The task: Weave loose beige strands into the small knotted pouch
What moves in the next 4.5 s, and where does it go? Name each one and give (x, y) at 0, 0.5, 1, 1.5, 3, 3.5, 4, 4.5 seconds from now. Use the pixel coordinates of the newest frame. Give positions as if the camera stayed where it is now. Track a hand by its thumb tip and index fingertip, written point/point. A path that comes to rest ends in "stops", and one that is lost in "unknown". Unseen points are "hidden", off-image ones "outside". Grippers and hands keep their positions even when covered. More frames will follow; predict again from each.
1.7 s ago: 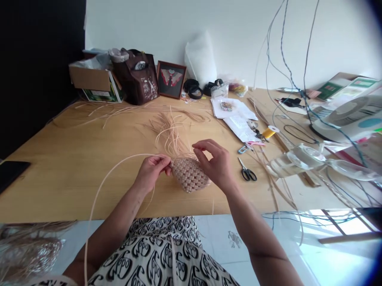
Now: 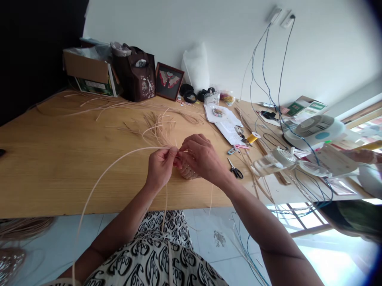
beige woven pouch with loose strands: (189, 167) (193, 166) (193, 165) (191, 162) (193, 159) (194, 161) (191, 164) (189, 162)
left hand: (178, 147)/(181, 158) (177, 145)/(179, 154) (185, 148)/(183, 154) (186, 150)/(183, 158) (183, 152)/(184, 151) (183, 147)/(185, 149) (179, 142)/(183, 150) (175, 142)/(179, 148)
right hand: (181, 153)/(182, 154) (192, 151)/(186, 152) (189, 144)/(186, 149) (189, 139)/(183, 144) (192, 162)/(196, 140) (200, 149)/(196, 140) (192, 145)/(185, 148) (195, 142)/(193, 146)

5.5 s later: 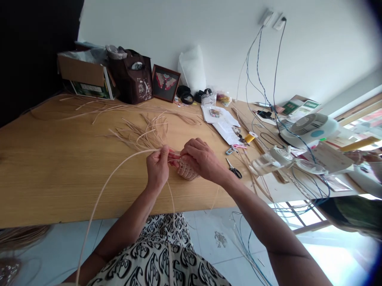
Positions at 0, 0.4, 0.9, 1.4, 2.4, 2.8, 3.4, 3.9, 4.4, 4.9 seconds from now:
beige woven pouch with loose strands: (188, 167) (192, 163) (189, 167) (191, 169) (190, 164) (198, 169) (194, 170) (194, 175) (191, 190) (191, 170)
left hand: (168, 145)/(174, 154) (119, 139)/(131, 152) (176, 153)/(181, 151) (184, 159)/(187, 160) (178, 167)/(182, 167) (181, 183)/(184, 186) (178, 189)/(181, 189) (178, 195)/(179, 199) (174, 191)/(179, 192) (175, 170)/(177, 174)
right hand: (185, 155)/(182, 157) (197, 145)/(194, 148) (192, 148)/(189, 150) (190, 148)/(188, 151) (190, 161)/(185, 159) (193, 178)/(186, 178) (194, 178)/(188, 182) (186, 196)/(180, 206) (190, 170)/(189, 181) (228, 230)/(217, 252)

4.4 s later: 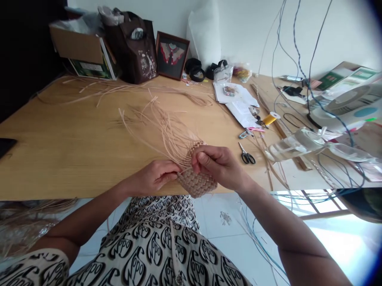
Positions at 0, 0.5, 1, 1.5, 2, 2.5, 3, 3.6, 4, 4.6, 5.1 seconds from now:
beige woven pouch with loose strands: (196, 175) (197, 154) (194, 157) (190, 160) (196, 159) (198, 155) (200, 161) (209, 155) (209, 156) (206, 156) (205, 157)
left hand: (178, 176)/(183, 177) (179, 154)/(181, 158) (178, 143)/(174, 155) (169, 160)/(167, 162) (175, 158)/(174, 158) (180, 158)/(176, 159) (183, 156)/(180, 157) (195, 142)/(189, 153) (197, 147)/(198, 150) (199, 150)/(197, 150) (201, 152)/(192, 149)
right hand: (195, 154)/(193, 166) (238, 230)/(221, 251) unknown

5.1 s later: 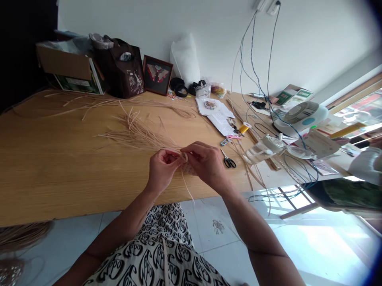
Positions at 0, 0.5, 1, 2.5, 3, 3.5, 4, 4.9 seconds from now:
left hand: (187, 158)/(179, 156) (185, 158)/(176, 154) (186, 159)/(176, 152) (180, 155)/(174, 144) (182, 152)/(182, 150) (178, 149)/(179, 149) (182, 154)/(182, 152) (182, 155)/(179, 154)
right hand: (188, 153)/(180, 154) (190, 147)/(179, 147) (173, 150)/(173, 153) (185, 145)/(182, 148) (194, 161)/(187, 165) (187, 185)/(187, 176) (196, 151)/(187, 151) (196, 159)/(191, 163)

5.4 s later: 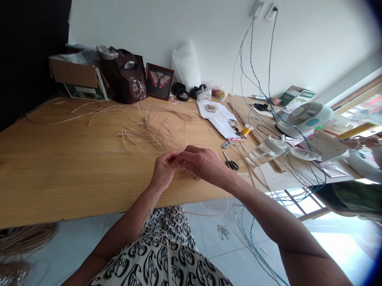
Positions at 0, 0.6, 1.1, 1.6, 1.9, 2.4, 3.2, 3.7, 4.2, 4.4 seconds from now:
left hand: (186, 159)/(183, 159) (188, 159)/(186, 162) (188, 160)/(187, 161) (186, 160)/(185, 160) (188, 161)/(187, 161) (186, 160)/(184, 164) (181, 156)/(179, 155) (182, 160)/(182, 155) (178, 154)/(180, 155) (177, 153)/(179, 157)
right hand: (183, 162)/(177, 164) (186, 155)/(183, 148) (182, 155)/(182, 152) (184, 158)/(179, 158) (186, 152)/(180, 149) (185, 163)/(179, 161) (185, 148)/(181, 148) (181, 159)/(181, 158) (184, 178)/(183, 182) (180, 184)/(181, 188)

